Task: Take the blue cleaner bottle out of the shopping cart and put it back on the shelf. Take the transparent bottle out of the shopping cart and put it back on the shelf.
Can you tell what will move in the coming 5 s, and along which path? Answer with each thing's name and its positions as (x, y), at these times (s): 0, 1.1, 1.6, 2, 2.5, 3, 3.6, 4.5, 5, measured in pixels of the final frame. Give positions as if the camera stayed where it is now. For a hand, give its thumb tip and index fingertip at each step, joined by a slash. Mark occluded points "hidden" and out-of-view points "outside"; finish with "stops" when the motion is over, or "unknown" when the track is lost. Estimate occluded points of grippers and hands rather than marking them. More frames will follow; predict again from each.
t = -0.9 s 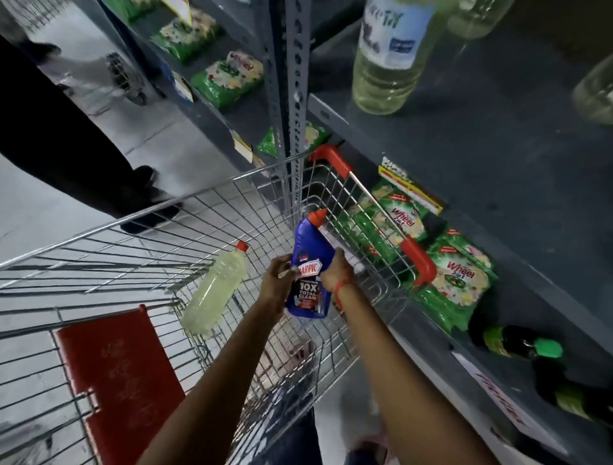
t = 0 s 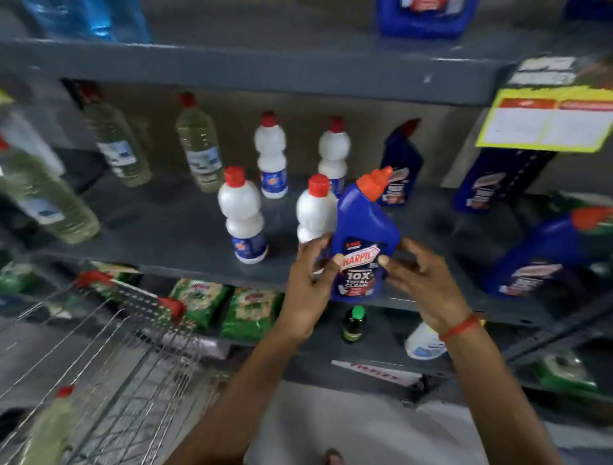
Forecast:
blue Harpic cleaner bottle: (362, 242) (416, 226) hidden hidden hidden hidden hidden hidden hidden
transparent bottle with red cap: (48, 431) (48, 431) (48, 431) (36, 439) (60, 433) (65, 446) (62, 436) (117, 210) (158, 199)
left hand: (340, 256)/(339, 235) (323, 246)/(321, 228) outside outside outside/(12, 457) outside/(48, 462) (56, 452)/(64, 450) (121, 270)/(122, 232) (161, 241)/(157, 208)
right hand: (379, 261)/(379, 242) (383, 254)/(385, 232) (11, 344)/(12, 334) (21, 437)/(44, 425) (70, 429)/(70, 433) (75, 431)/(78, 420) (73, 432)/(80, 428) (124, 243)/(139, 219) (174, 230)/(183, 203)

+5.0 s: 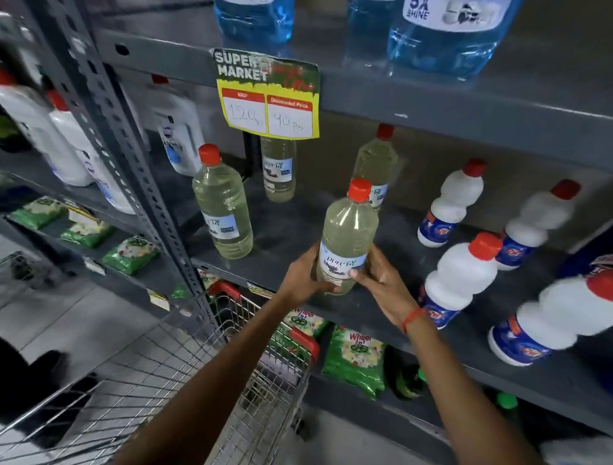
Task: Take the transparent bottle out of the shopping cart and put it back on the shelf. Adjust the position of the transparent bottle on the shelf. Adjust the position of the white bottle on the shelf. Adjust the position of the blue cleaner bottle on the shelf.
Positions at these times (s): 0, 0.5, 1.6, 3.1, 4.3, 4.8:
left hand: (345, 289)/(330, 244) (306, 271)/(285, 236) (250, 250)/(211, 229) (391, 304)/(355, 263) outside/(576, 324) outside
right hand: (352, 276)/(357, 243) (330, 287)/(355, 254) (311, 284)/(347, 269) (427, 318)/(438, 295) outside outside

